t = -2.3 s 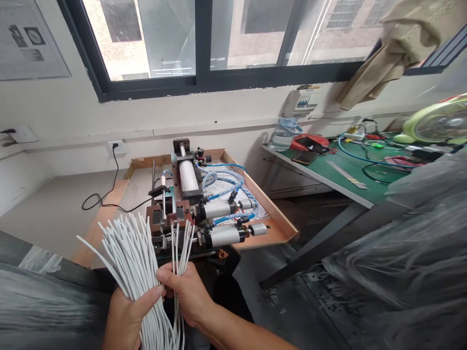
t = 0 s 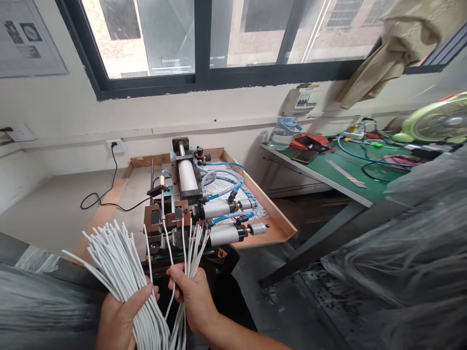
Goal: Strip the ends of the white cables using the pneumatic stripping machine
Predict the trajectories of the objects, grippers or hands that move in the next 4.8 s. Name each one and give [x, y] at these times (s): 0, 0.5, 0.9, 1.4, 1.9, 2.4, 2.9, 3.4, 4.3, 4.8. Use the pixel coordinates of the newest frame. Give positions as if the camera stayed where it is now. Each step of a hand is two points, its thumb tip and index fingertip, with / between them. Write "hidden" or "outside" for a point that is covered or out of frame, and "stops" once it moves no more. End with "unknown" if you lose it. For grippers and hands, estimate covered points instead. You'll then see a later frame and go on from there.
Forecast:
large bundle of white cables: [131, 287] [134, 284] [134, 284] [136, 284] [136, 279] [133, 273] [138, 279] [137, 281] [136, 280] [135, 275]
small bunch of stripped white cables: [190, 270] [180, 266] [186, 266] [180, 268] [182, 265] [186, 257] [184, 264] [187, 262] [182, 261] [186, 257]
left hand: [150, 286]/[147, 278] [152, 284]/[149, 275] [153, 283]/[150, 277] [156, 283]/[156, 268] [156, 281]/[155, 271] [150, 276]/[149, 269] [157, 281]/[157, 264] [155, 283]/[153, 276] [158, 276]/[154, 269] [155, 276]/[153, 269]
right hand: [174, 265]/[169, 277] [161, 268]/[160, 277] [169, 263]/[170, 271] [157, 279]/[157, 283] [162, 271]/[162, 275] [170, 250]/[171, 261] [164, 266]/[165, 272] [171, 259]/[168, 265] [163, 264]/[161, 272] [169, 253]/[166, 260]

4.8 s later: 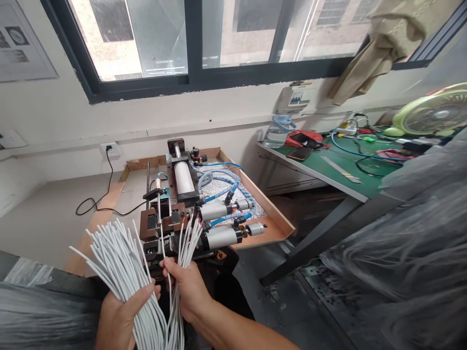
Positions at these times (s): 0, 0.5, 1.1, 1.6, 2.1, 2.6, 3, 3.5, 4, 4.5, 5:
large bundle of white cables: [131, 284] [135, 287] [128, 291] [120, 310] [102, 333] [129, 337] [120, 324] [125, 309] [125, 314] [114, 296] [117, 280]
small bunch of stripped white cables: [184, 262] [182, 270] [184, 270] [194, 319] outside outside outside outside hidden hidden hidden
left hand: [152, 284]/[151, 276] [157, 286]/[155, 272] [151, 292]/[147, 288] [136, 303]/[139, 290] [127, 316]/[123, 316] [150, 329]/[152, 315] [144, 314]/[139, 307] [142, 293]/[138, 285] [145, 315]/[142, 311] [140, 295]/[138, 292] [140, 279]/[136, 276]
right hand: [166, 259]/[163, 266] [163, 272]/[164, 276] [167, 270]/[164, 276] [183, 334]/[179, 343] outside outside outside [192, 317]/[189, 285] outside/[140, 330] [158, 281]/[155, 286] [164, 261]/[166, 267]

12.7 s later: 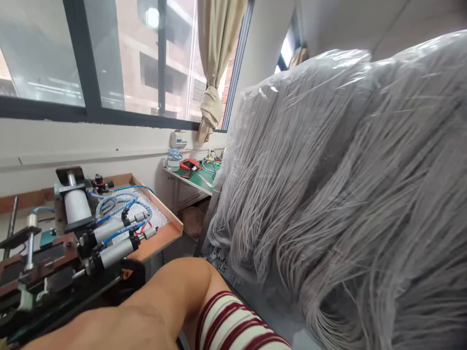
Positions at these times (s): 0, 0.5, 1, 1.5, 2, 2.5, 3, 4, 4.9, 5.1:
few stripped white cables: hidden hidden outside [31, 331] [47, 333] [64, 325] [43, 341] [61, 310] [71, 303] [73, 303]

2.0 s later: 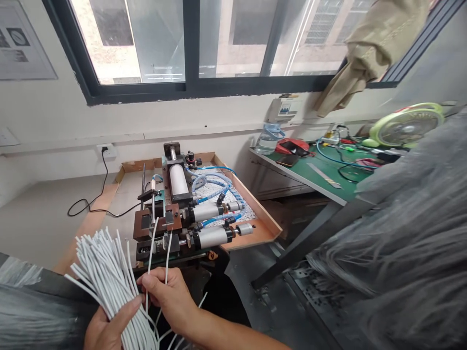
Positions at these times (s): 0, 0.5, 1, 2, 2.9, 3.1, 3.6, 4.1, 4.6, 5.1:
large bundle of white cables: [118, 297] [115, 295] [121, 299] [119, 290] [116, 287] [116, 285] [113, 311] [129, 337] [125, 338] [121, 343]
few stripped white cables: [166, 277] [175, 279] [165, 283] [174, 268] [180, 266] [180, 267] [177, 308] outside outside outside
left hand: [139, 295]/[133, 281] [136, 296]/[130, 292] [143, 296]/[138, 285] [140, 284]/[134, 280] [136, 286]/[133, 280] [138, 286]/[133, 278] [134, 298]/[124, 288] [150, 331]/[144, 314] [145, 331]/[140, 323] [142, 334]/[136, 323]
right hand: [146, 277]/[139, 290] [159, 270]/[151, 286] [142, 294]/[139, 299] [155, 262]/[150, 268] [162, 258]/[160, 266] [161, 258]/[158, 264] [158, 320]/[154, 332] outside outside outside

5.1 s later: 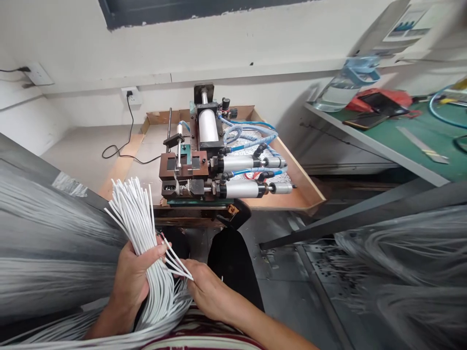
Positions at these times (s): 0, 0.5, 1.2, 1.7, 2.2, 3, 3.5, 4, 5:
large bundle of white cables: [148, 249] [150, 249] [149, 243] [149, 240] [151, 236] [162, 252] [163, 246] [151, 239] [136, 244]
few stripped white cables: [182, 271] [181, 274] [211, 257] [192, 281] stops
red-handled scissors: [255, 176] [255, 176] hidden hidden [293, 189] [259, 220] [222, 255] [244, 219] [272, 176]
right hand: [191, 277]/[174, 278] [193, 284]/[175, 289] [248, 224]/[238, 229] unknown

